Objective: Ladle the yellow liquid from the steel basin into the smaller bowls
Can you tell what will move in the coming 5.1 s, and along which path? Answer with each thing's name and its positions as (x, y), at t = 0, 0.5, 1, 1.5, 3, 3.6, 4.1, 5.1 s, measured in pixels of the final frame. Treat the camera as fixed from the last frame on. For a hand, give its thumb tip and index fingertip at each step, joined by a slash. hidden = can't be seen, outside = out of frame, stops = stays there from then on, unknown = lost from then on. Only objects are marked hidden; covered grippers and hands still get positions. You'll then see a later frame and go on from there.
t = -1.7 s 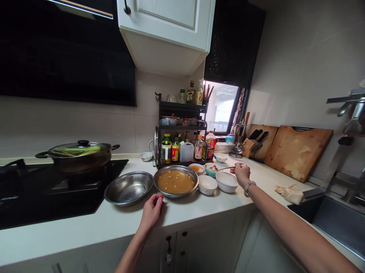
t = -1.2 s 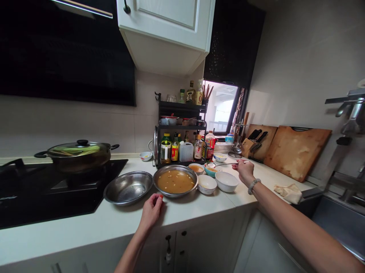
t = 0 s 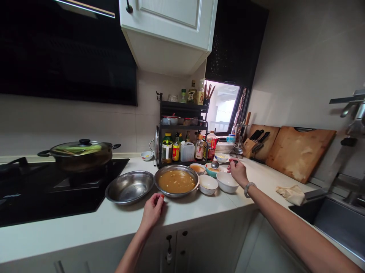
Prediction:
small steel ladle: (225, 162) (225, 169) (227, 167) (215, 163) (225, 169) (227, 165) (209, 165) (225, 167)
right hand: (230, 160)/(228, 159) (233, 164)/(232, 163) (239, 161)/(239, 162) (229, 157)/(229, 158) (234, 164)/(233, 163) (238, 160)/(240, 160) (222, 160)/(222, 161) (230, 164)/(228, 163)

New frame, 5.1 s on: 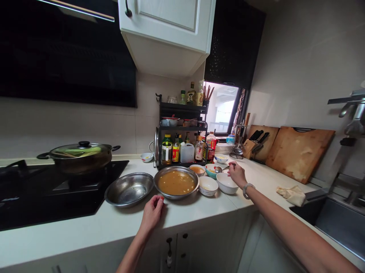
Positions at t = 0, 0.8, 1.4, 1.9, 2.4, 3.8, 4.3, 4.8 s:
small steel ladle: (225, 168) (228, 168) (219, 166) (204, 167) (224, 166) (214, 164) (201, 166) (218, 163)
right hand: (230, 165)/(228, 164) (238, 163)/(240, 164) (230, 160)/(231, 161) (216, 171)/(211, 168) (227, 165)/(224, 164) (229, 158)/(230, 159) (213, 166)/(210, 165) (228, 159)/(226, 160)

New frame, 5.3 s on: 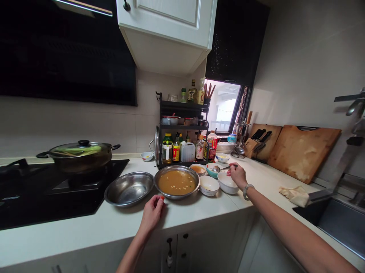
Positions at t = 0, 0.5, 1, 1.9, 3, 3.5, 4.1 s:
small steel ladle: (224, 168) (227, 169) (230, 165) (203, 166) (225, 171) (228, 165) (207, 167)
right hand: (231, 165)/(229, 165) (237, 164)/(238, 164) (241, 160)/(242, 160) (215, 171)/(211, 168) (235, 165)/(236, 165) (239, 160)/(241, 160) (218, 163)/(217, 163)

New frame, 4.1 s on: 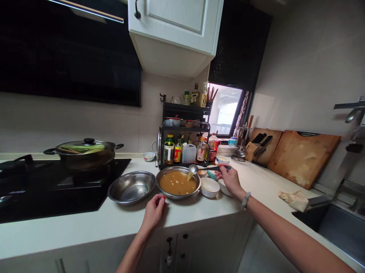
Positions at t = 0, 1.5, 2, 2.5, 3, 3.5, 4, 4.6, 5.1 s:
small steel ladle: (208, 168) (229, 172) (231, 167) (222, 155) (205, 161) (229, 154) (223, 163) (217, 163) (218, 161)
right hand: (220, 165)/(218, 165) (237, 166)/(237, 167) (242, 162)/(242, 163) (235, 149)/(234, 153) (219, 167)/(213, 166) (237, 155)/(233, 157) (226, 166)/(223, 162) (228, 163)/(226, 166) (224, 173)/(220, 170)

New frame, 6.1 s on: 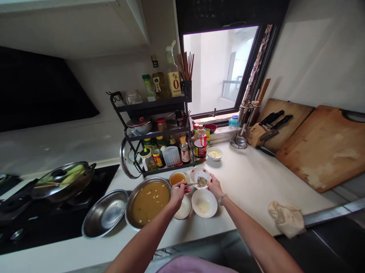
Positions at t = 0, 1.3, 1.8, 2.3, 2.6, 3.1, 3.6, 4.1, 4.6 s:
small steel ladle: (192, 184) (134, 209) (151, 192) (177, 189) (177, 188) (165, 188) (158, 189) (132, 204) (136, 203)
left hand: (186, 182)/(188, 183) (130, 221)/(134, 214) (148, 211)/(152, 200) (178, 195)/(181, 197) (178, 195)/(181, 193) (158, 187)/(163, 192) (148, 192)/(152, 191) (123, 215)/(128, 211) (126, 217)/(132, 209)
right hand: (208, 182)/(206, 174) (208, 174)/(210, 171) (196, 180)/(196, 174) (186, 195)/(181, 188) (180, 197)/(174, 190) (189, 200)/(183, 194) (203, 200)/(199, 194) (212, 194)/(210, 188) (224, 197)/(222, 193)

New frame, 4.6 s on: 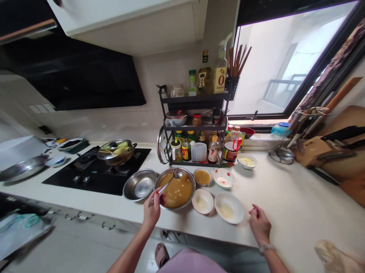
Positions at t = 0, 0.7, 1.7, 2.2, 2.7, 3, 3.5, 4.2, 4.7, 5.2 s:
small steel ladle: (167, 184) (191, 181) (170, 183) (164, 187) (187, 179) (193, 180) (188, 179) (167, 185) (179, 179) (194, 182)
left hand: (160, 192)/(163, 188) (186, 180)/(189, 183) (159, 186)/(162, 185) (156, 201)/(160, 195) (180, 182)/(184, 182) (188, 181)/(191, 183) (179, 179)/(182, 179) (161, 190)/(163, 188) (171, 185)/(174, 183) (188, 182)/(191, 184)
right hand: (254, 210)/(251, 205) (247, 213)/(244, 208) (242, 211)/(237, 205) stops

